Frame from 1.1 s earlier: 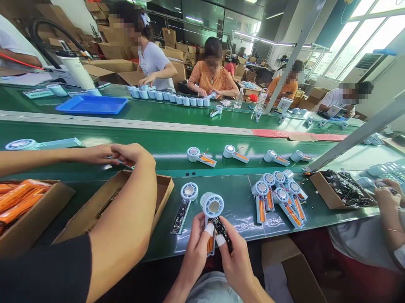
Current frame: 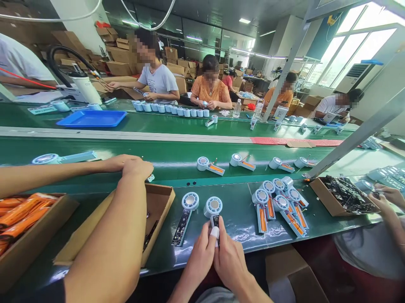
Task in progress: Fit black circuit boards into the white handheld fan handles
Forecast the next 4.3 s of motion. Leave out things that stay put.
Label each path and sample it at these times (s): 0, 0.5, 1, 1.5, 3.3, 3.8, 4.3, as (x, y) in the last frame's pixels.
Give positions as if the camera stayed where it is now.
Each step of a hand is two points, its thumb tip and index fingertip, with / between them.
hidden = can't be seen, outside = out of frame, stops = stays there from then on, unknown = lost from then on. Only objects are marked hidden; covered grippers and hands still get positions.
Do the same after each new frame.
pale blue handheld fan: (214, 215) (212, 198) (207, 193) (210, 192) (230, 138) (241, 152) (241, 152)
pale blue handheld fan: (187, 212) (196, 207) (197, 206) (197, 204) (225, 144) (237, 155) (237, 155)
pale blue handheld fan: (208, 166) (208, 166) (208, 166) (208, 166) (208, 166) (219, 156) hidden
black circuit board: (215, 229) (210, 208) (211, 206) (212, 205) hidden hidden hidden
black circuit board: (182, 226) (190, 217) (196, 218) (203, 213) hidden (243, 158) (243, 158)
left hand: (211, 228)/(215, 223) (189, 215)/(196, 218) (201, 213)/(199, 217) (200, 214)/(198, 206) (182, 211)/(185, 208) (182, 211)/(186, 208) (185, 218)/(193, 220)
right hand: (218, 242)/(217, 215) (201, 229)/(211, 203) (208, 225)/(212, 202) (207, 225)/(212, 201) (230, 153)/(232, 149) (219, 162)/(219, 156) unknown

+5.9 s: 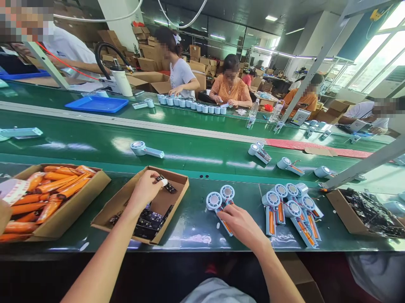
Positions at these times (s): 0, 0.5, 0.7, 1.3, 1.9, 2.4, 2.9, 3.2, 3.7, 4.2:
pale blue handheld fan: (217, 209) (214, 209) (211, 214) (207, 213) (209, 218) (209, 218) (209, 219) (210, 219) (211, 219) (214, 218)
black circuit board: (166, 185) (186, 220) (195, 231) (189, 225) (187, 227) (192, 231) (195, 230) (197, 229) (199, 229) (201, 231)
left hand: (163, 180)/(157, 176) (187, 213)/(188, 204) (205, 229)/(206, 224) (203, 218)/(205, 223) (201, 220)/(200, 229) (203, 225)/(199, 236) unknown
right hand: (225, 218)/(218, 220) (220, 219)/(212, 222) (212, 226)/(206, 228) (207, 228)/(200, 218) (208, 226)/(199, 223) (208, 231)/(200, 232) (208, 228)/(202, 230) (206, 228)/(200, 230) (206, 227)/(200, 227) (210, 229)/(205, 224)

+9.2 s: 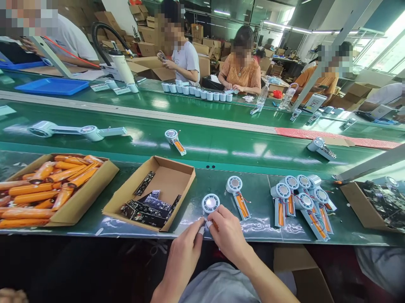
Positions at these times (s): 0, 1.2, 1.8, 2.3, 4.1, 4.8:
pale blue handheld fan: (212, 214) (213, 213) (213, 222) (215, 214) (223, 212) (220, 209)
black circuit board: (204, 225) hidden (232, 247) (238, 248) (237, 226) (237, 232)
left hand: (196, 230)/(206, 220) (202, 230)/(211, 219) (217, 221)/(221, 225) (219, 223)/(220, 211) (222, 219)/(222, 210) (218, 213)/(220, 213)
right hand: (213, 222)/(207, 222) (211, 222)/(206, 222) (220, 225)/(219, 225) (227, 217)/(225, 219) (226, 223)/(230, 240) (229, 234)/(228, 214)

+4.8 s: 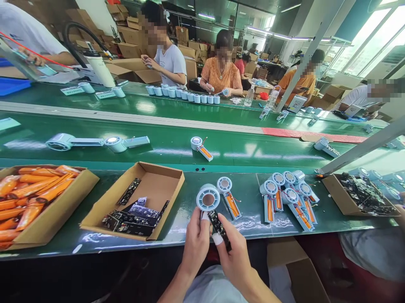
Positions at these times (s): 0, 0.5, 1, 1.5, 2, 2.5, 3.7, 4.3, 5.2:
pale blue handheld fan: (208, 210) (210, 202) (199, 201) (198, 191) stops
pale blue handheld fan: (227, 194) (227, 194) (227, 194) (227, 194) (227, 195) (224, 209) (219, 213) stops
black circuit board: (218, 228) (215, 225) (203, 211) (189, 203) stops
left hand: (208, 215)/(210, 215) (210, 211)/(206, 200) (199, 211)/(202, 210) (150, 196)/(144, 203) unknown
right hand: (219, 235)/(217, 215) (218, 230)/(212, 205) (208, 223)/(205, 201) (206, 217)/(206, 195) (242, 204)/(231, 197) (229, 207)/(227, 210) (223, 223)/(215, 214) (219, 219)/(211, 214) (217, 217)/(211, 221)

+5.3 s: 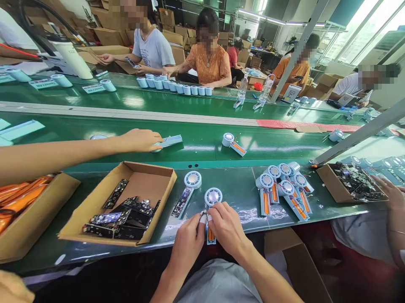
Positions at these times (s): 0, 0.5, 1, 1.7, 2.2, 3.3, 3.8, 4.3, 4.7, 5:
black circuit board: (202, 215) (204, 215) (205, 216) (198, 217) (199, 218) (200, 221) (193, 224) (199, 220) (196, 218) (198, 217)
left hand: (202, 218)/(206, 228) (199, 221)/(204, 230) (200, 219)/(206, 224) (197, 221)/(203, 222) (196, 221)/(203, 223) (197, 224)/(205, 213) (198, 221)/(207, 217) (195, 226)/(203, 211) (189, 227)/(206, 214) (189, 228)/(206, 215)
right hand: (212, 213)/(208, 220) (212, 214)/(205, 214) (217, 211)/(209, 209) (221, 211)/(207, 211) (219, 220)/(210, 226) (211, 213)/(205, 216) (210, 213)/(201, 216) (220, 222)/(207, 223) (210, 210)/(204, 210) (210, 210)/(202, 208)

